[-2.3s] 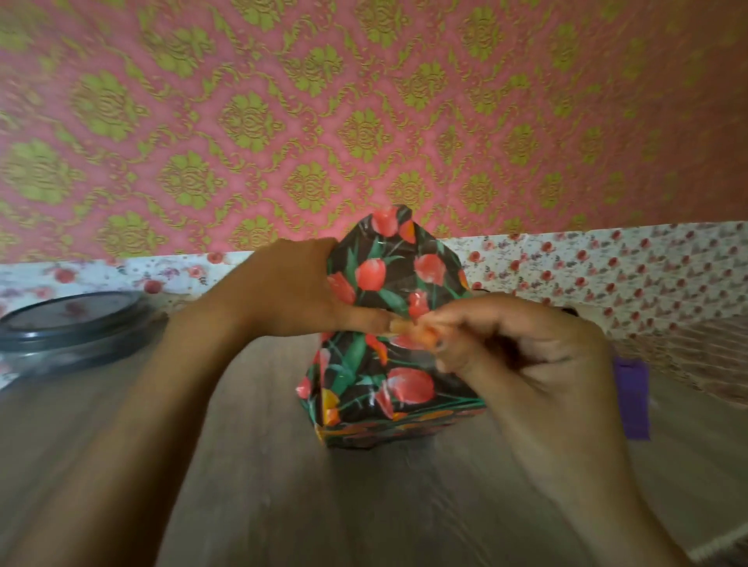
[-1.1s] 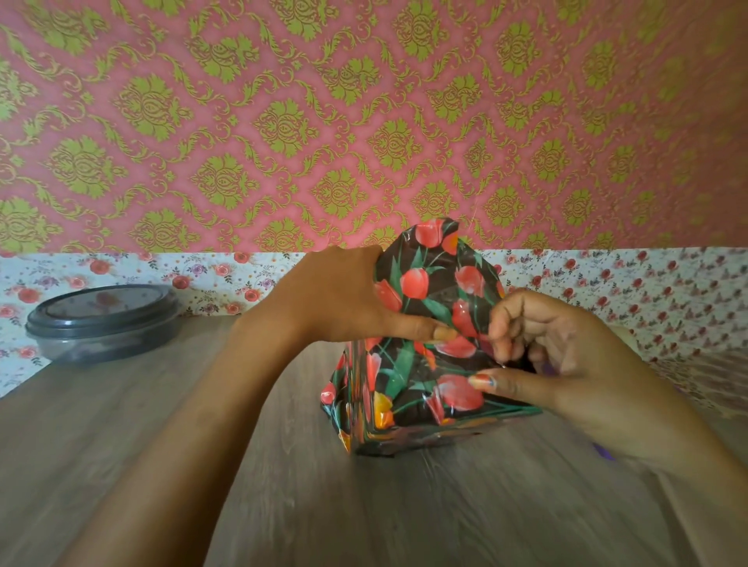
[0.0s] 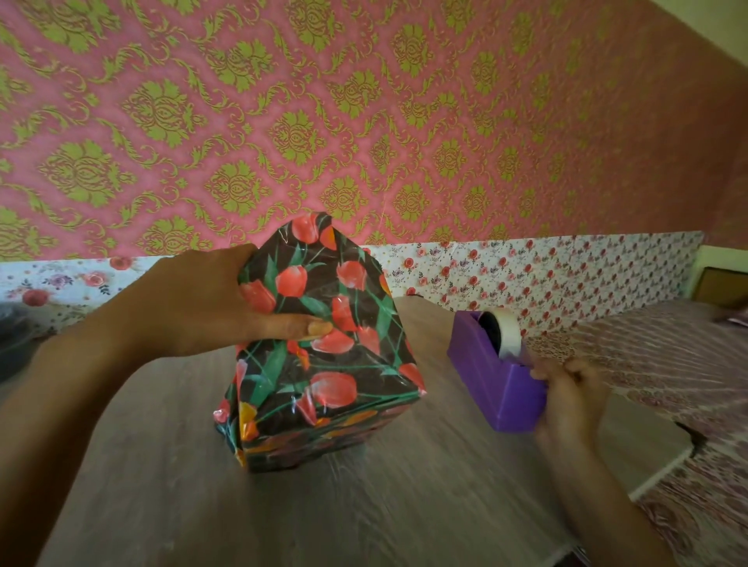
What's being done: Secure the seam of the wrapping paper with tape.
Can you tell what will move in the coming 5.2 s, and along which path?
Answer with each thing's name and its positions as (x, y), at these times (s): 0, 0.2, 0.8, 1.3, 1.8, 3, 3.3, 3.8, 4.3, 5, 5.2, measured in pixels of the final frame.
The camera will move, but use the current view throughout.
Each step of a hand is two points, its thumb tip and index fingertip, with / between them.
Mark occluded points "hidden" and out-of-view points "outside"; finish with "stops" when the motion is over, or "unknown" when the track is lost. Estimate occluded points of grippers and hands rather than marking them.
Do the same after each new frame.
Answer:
piece of clear tape: (526, 359) (531, 369) (480, 321) (302, 331) (328, 330) hidden hidden hidden hidden hidden hidden
left hand: (318, 328)/(299, 272) (327, 325)/(297, 271) (336, 330)/(305, 274) (329, 317)/(307, 271) (320, 336)/(301, 276) (304, 268)/(310, 234) (320, 267)/(361, 250) (313, 238)/(349, 212) (320, 256)/(344, 212) (330, 265)/(336, 264) (354, 291)/(326, 184)
right hand: (529, 371)/(556, 372) (521, 378)/(529, 374) (486, 327)/(479, 312) (307, 337)/(300, 325) (312, 342)/(354, 289) (319, 273)/(328, 262) (314, 268)/(319, 239) (303, 262)/(314, 250) (311, 271)/(329, 260) (320, 275)/(325, 259) (329, 268)/(337, 258)

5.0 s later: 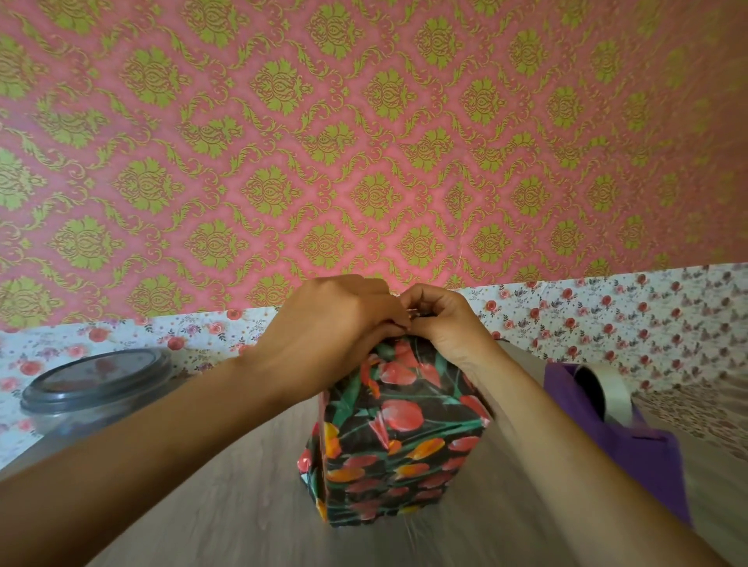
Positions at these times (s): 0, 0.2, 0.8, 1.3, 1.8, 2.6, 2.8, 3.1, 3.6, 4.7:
box in black tulip-print wrapping paper: (395, 423) (392, 408) (381, 410) (383, 411) (385, 415) (393, 442) (396, 444) (400, 444) (400, 447) (412, 467)
piece of clear tape: hidden hidden hidden hidden hidden hidden (622, 407) (642, 411) (644, 444) (459, 402)
left hand: (399, 328)/(405, 325) (419, 359)/(393, 255) (382, 451)/(393, 305) (381, 443)/(398, 344) (394, 485)/(385, 345) (413, 507)/(414, 442) (400, 507)/(416, 443) (399, 504)/(420, 449) (402, 505)/(417, 448) (409, 504)/(431, 470)
right hand: (393, 331)/(396, 317) (402, 324)/(408, 316) (390, 339)/(380, 322) (395, 318)/(399, 297) (407, 307)/(405, 301) (630, 375)/(649, 400) (610, 408)/(632, 402) (641, 412)/(673, 410) (628, 455)/(638, 458) (437, 424)/(478, 379)

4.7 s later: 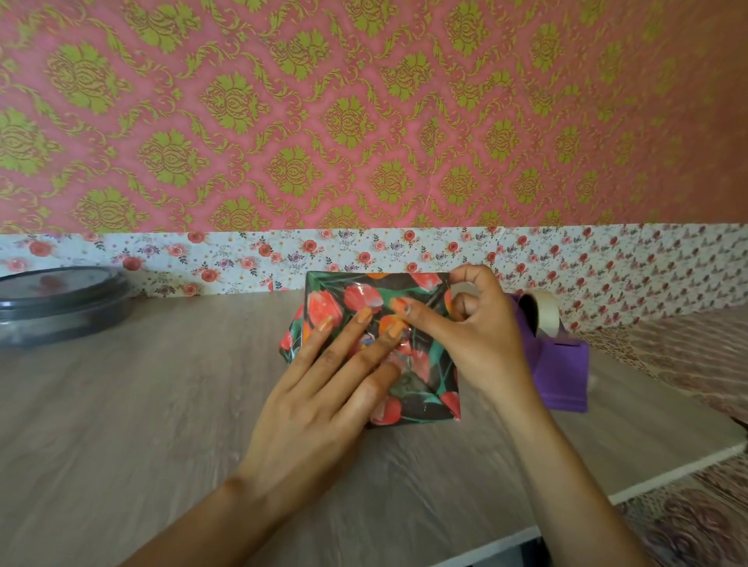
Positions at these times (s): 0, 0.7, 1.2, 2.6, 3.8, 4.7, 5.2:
piece of clear tape: hidden hidden (569, 327) (515, 289) (369, 303) hidden hidden
left hand: (372, 377)/(392, 350) (345, 391)/(384, 344) (347, 390)/(379, 344) (344, 382)/(382, 324) (368, 378)/(404, 357) (361, 395)/(388, 331) (358, 385)/(387, 331)
right hand: (401, 308)/(438, 281) (559, 309)/(579, 317) (572, 331)/(584, 325) (520, 289)/(521, 280) (356, 315)/(364, 257) (559, 306)/(568, 333) (569, 330)/(599, 331)

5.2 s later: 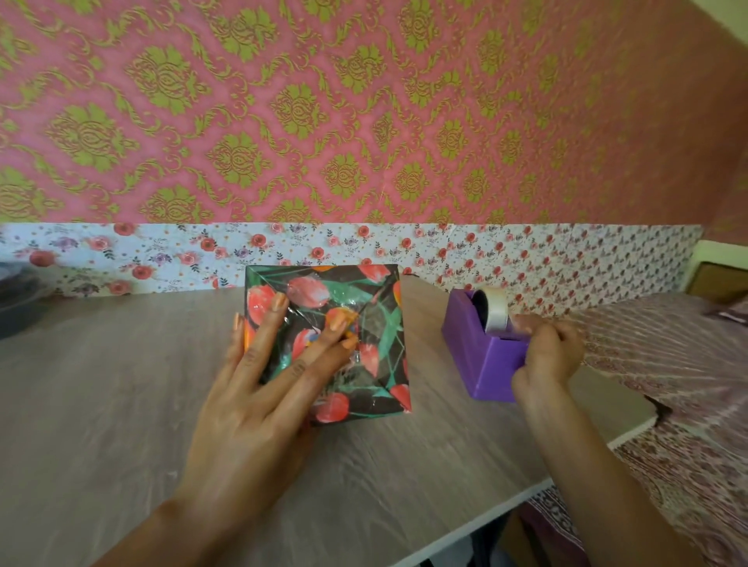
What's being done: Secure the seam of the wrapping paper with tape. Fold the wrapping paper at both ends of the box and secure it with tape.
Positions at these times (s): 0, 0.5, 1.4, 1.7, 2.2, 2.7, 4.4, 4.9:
box in black tulip-print wrapping paper: (327, 344) (325, 342) (329, 343) (334, 340) (333, 336) (307, 294) hidden hidden
piece of clear tape: (514, 323) (513, 347) (315, 338) (355, 330) hidden hidden hidden hidden
left hand: (312, 389)/(342, 331) (325, 389)/(336, 339) (322, 403)/(286, 302) (314, 408)/(316, 306) (323, 402)/(304, 307) (311, 367)/(176, 265) unknown
right hand: (514, 324)/(540, 324) (503, 353)/(512, 354) (302, 332)/(310, 311) (328, 327)/(383, 273) (391, 339)/(401, 300) (315, 383)/(326, 207) unknown

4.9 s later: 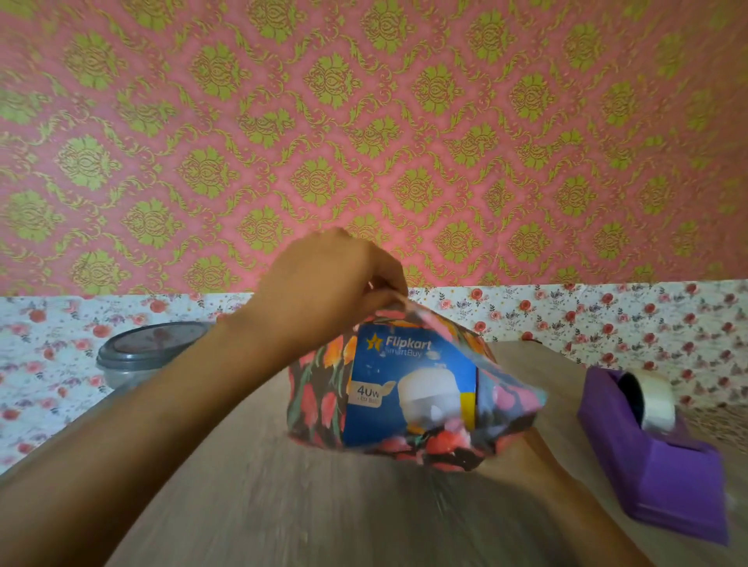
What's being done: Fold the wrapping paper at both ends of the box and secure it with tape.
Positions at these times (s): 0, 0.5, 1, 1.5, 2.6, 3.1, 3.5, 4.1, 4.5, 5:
box in black tulip-print wrapping paper: hidden hidden (410, 337) (407, 343) (403, 338) (413, 342) (413, 344) (432, 342) (445, 343) (447, 342)

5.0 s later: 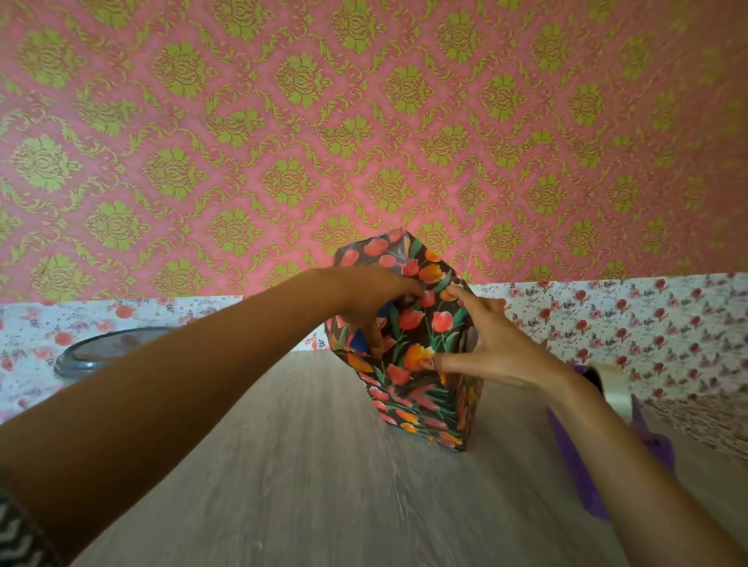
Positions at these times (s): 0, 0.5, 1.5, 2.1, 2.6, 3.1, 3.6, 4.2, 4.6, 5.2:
box in black tulip-print wrapping paper: (409, 341) (400, 343) (398, 357) (394, 352) (389, 351) (393, 356) (386, 363) (384, 365) (384, 362) (390, 361)
piece of clear tape: hidden hidden hidden (633, 415) (641, 450) (622, 437) (386, 300) (394, 301) (394, 314) hidden
left hand: (382, 351)/(426, 288) (376, 368)/(418, 287) (373, 391)/(415, 295) (368, 389)/(402, 278) (365, 391)/(393, 289) (369, 384)/(396, 278) (366, 395)/(395, 281) (368, 395)/(400, 280) stops
right hand: (420, 363)/(443, 278) (408, 421)/(469, 304) (533, 360)/(545, 318) (627, 407)/(672, 402) (635, 459)/(659, 451) (624, 417)/(617, 419) (380, 294)/(377, 298) (389, 304)/(395, 310) (376, 292)/(451, 217) (427, 322)/(499, 253)

